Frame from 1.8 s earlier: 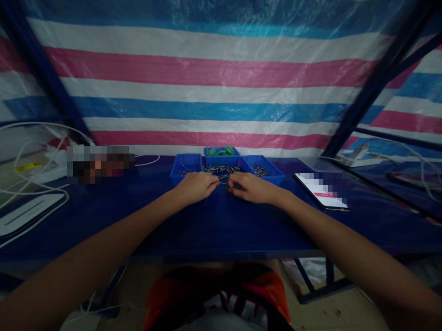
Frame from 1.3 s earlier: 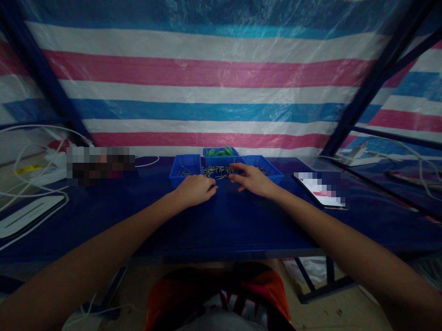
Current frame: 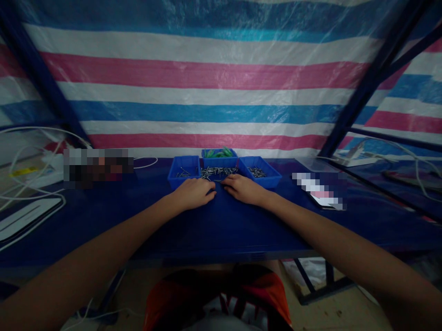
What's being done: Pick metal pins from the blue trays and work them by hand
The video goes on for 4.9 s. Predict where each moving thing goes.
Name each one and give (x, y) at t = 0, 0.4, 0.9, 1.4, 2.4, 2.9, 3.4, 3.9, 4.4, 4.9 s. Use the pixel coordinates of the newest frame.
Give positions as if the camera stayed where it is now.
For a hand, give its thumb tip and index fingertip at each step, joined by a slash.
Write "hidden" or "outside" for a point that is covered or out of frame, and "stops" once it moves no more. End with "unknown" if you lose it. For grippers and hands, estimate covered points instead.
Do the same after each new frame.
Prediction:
thin metal pin: (218, 181) (218, 182) (220, 183) (220, 185) (221, 190) (221, 189) (221, 188) (221, 188) (222, 188) (223, 182)
right hand: (226, 188)/(220, 186) (226, 188)/(220, 186) (227, 192)/(219, 195) (223, 194)/(219, 196) (225, 192)/(222, 193) (225, 190)/(222, 190) (225, 191)/(224, 193) (224, 191)/(223, 194) (224, 192)/(222, 195) (223, 194)/(220, 195)

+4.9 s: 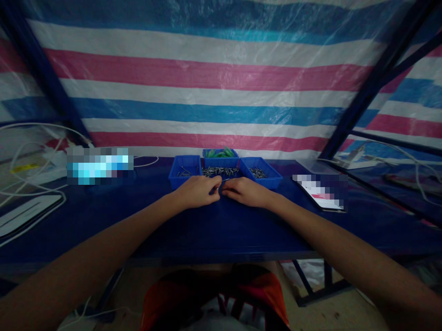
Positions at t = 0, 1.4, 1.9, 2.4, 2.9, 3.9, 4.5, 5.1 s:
left hand: (216, 193)/(217, 190) (220, 192)/(221, 190) (217, 191)/(215, 191) (217, 194)/(214, 195) (216, 193)/(213, 193) (221, 194)/(225, 189) (222, 194)/(226, 190) (219, 190)/(217, 189)

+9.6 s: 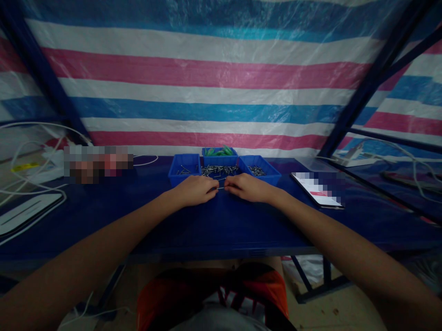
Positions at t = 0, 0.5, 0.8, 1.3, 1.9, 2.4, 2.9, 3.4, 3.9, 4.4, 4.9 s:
right hand: (227, 189)/(226, 191) (227, 190)/(226, 192) (226, 190)/(226, 192) (227, 190)/(226, 192) (227, 191)/(226, 193) (227, 188)/(228, 190) (227, 187)/(228, 190) (227, 187)/(225, 189) (226, 190)/(226, 192) (225, 189)/(225, 191) (236, 171)/(234, 174)

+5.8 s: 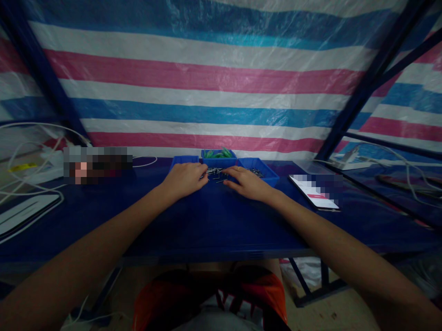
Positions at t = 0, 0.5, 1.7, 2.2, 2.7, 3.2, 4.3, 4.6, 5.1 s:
thin metal pin: (220, 181) (218, 180) (220, 187) stops
left hand: (207, 175)/(204, 176) (177, 159)/(174, 162) (217, 192)/(215, 189) (214, 189)/(213, 192) (218, 188)/(218, 189) (222, 190)/(224, 190) (214, 192)/(213, 193) stops
right hand: (225, 183)/(220, 173) (220, 191)/(216, 183) (230, 190)/(225, 194) (227, 190)/(227, 194) (225, 190)/(228, 195) (222, 192)/(224, 196) (227, 190)/(229, 195) stops

